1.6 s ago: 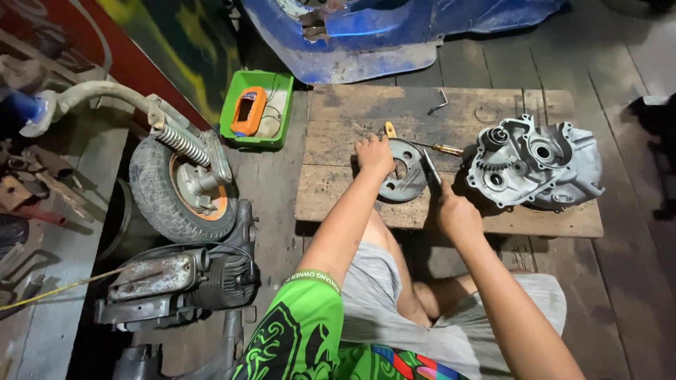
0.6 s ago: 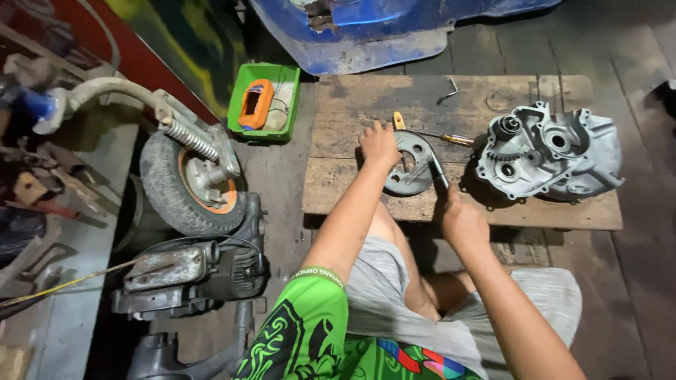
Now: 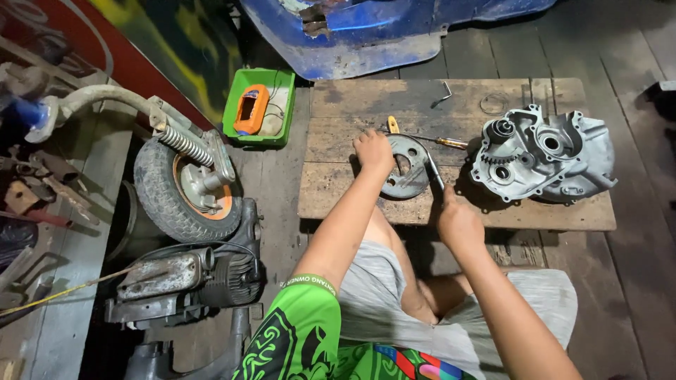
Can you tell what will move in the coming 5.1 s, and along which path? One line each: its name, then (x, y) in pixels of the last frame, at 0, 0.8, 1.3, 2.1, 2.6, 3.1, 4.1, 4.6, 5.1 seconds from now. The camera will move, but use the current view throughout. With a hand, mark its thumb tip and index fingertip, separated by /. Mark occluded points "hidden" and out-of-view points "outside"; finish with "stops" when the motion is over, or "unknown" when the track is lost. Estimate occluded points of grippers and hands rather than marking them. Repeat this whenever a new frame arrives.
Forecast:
right hand: (451, 208)/(449, 186) (447, 205)/(447, 182) (445, 206)/(446, 186) (448, 214)/(449, 189) (446, 196)/(449, 175) (447, 216)/(449, 194) (444, 197)/(445, 179) (447, 204)/(449, 182) (446, 212)/(450, 189)

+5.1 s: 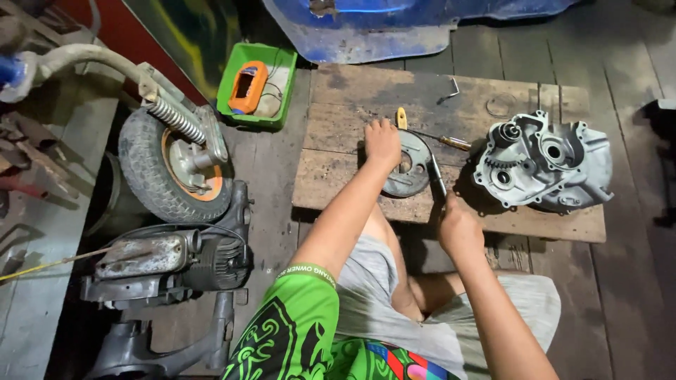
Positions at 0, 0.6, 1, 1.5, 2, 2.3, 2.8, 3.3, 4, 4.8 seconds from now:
left hand: (389, 150)/(388, 132) (382, 136)/(381, 128) (381, 146)/(377, 135) (384, 148)/(379, 135) (383, 148)/(378, 133) (385, 147)/(381, 132) (387, 152)/(383, 132) stops
right hand: (446, 217)/(452, 194) (439, 227)/(443, 207) (436, 216)/(445, 200) (446, 222)/(450, 199) (443, 206)/(445, 186) (443, 216)/(444, 195) (446, 224)/(446, 203) (447, 211)/(447, 191) stops

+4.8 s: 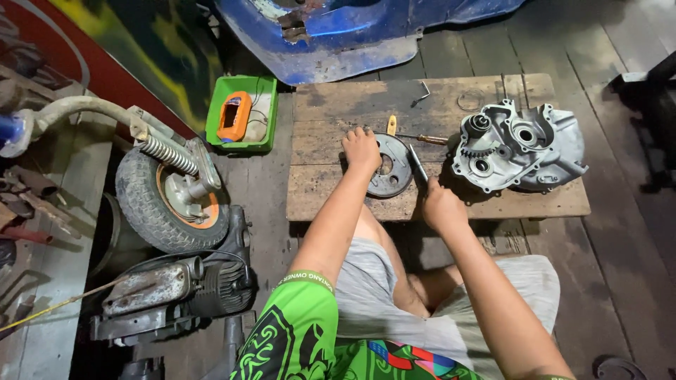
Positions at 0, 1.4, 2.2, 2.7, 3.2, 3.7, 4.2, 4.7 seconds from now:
left hand: (371, 155)/(366, 135) (361, 144)/(358, 143) (367, 145)/(361, 140) (374, 157)/(364, 140) (372, 161)/(360, 138) (373, 157)/(362, 137) (375, 163)/(361, 140) (377, 163)/(362, 138)
right hand: (431, 198)/(433, 183) (430, 210)/(434, 191) (434, 197)/(433, 180) (431, 213)/(434, 198) (435, 206)/(433, 188) (434, 197)/(432, 181) (435, 198)/(433, 188) (429, 196)/(433, 183)

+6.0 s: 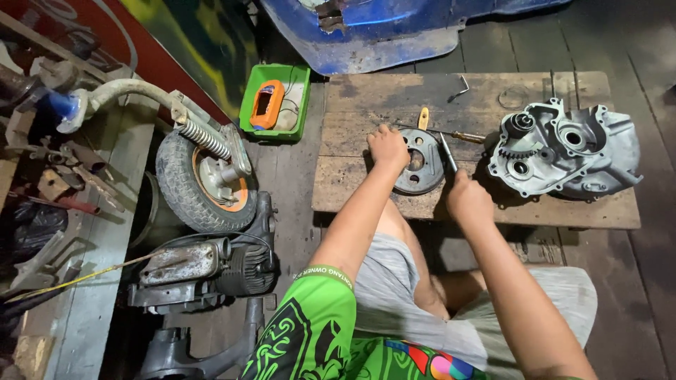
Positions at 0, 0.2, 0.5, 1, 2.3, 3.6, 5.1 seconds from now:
wire brush: (449, 154) (453, 172) (447, 160) (448, 161) (451, 168) (449, 168) (451, 173)
right hand: (462, 188)/(462, 179) (470, 209)/(469, 191) (460, 196)/(460, 184) (462, 197)/(461, 185) (468, 202)/(466, 191) (466, 202)/(465, 190) (471, 209)/(469, 191)

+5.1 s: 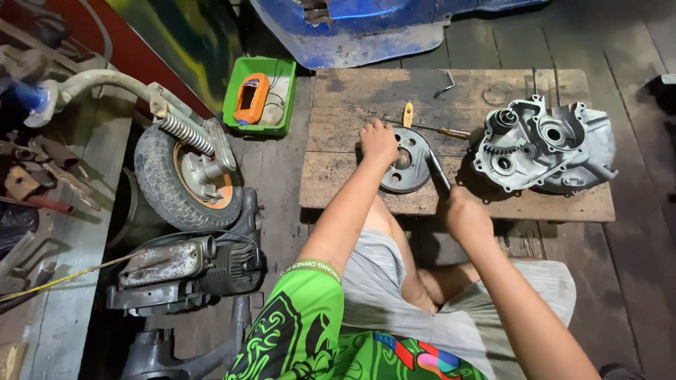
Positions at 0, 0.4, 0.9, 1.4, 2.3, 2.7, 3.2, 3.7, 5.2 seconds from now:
wire brush: (439, 170) (433, 152) (434, 154) (432, 150) (441, 162) (429, 147) (427, 145) (431, 148) (437, 162)
left hand: (392, 150)/(383, 126) (394, 153)/(386, 128) (396, 154)/(393, 130) (399, 156)/(396, 128) (391, 149)/(382, 131) (394, 155)/(386, 131) (396, 156)/(390, 132) (396, 155)/(392, 133) (402, 160)/(396, 135)
right hand: (459, 206)/(457, 188) (447, 183)/(450, 174) (450, 186)/(451, 178) (448, 182)/(448, 179) (460, 192)/(460, 184) (447, 175)/(448, 174) (444, 173)/(447, 172) (447, 180)/(450, 177) (454, 195)/(456, 189)

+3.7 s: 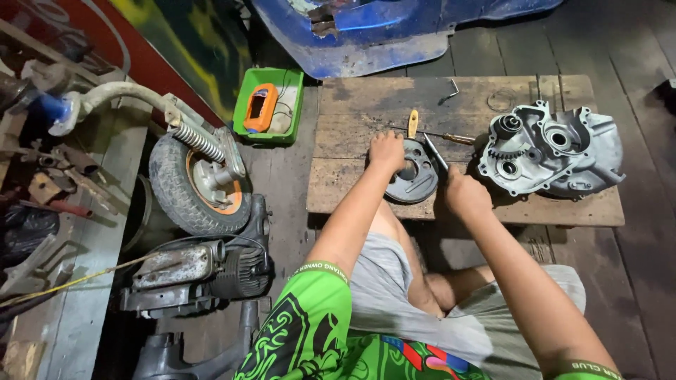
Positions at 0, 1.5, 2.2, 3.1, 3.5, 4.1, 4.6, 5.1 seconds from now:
round metal plate with holes: (408, 171) (408, 174) (406, 171) (407, 169) (405, 166) (417, 153) (413, 162) (413, 164)
wire brush: (436, 152) (442, 165) (444, 178) (447, 182) (444, 157) (470, 158) (458, 166) (445, 157)
left hand: (401, 159)/(397, 137) (407, 164)/(401, 140) (394, 161)/(387, 150) (400, 160)/(387, 140) (393, 156)/(386, 135) (417, 174)/(429, 146) (425, 177)/(422, 147) (423, 192)/(418, 147)
right hand: (452, 183)/(455, 180) (460, 198)/(462, 192) (460, 203)/(461, 204) (457, 212)/(461, 206) (452, 188)/(456, 179) (466, 188)/(472, 179) (459, 194)/(466, 179) (453, 192)/(451, 170)

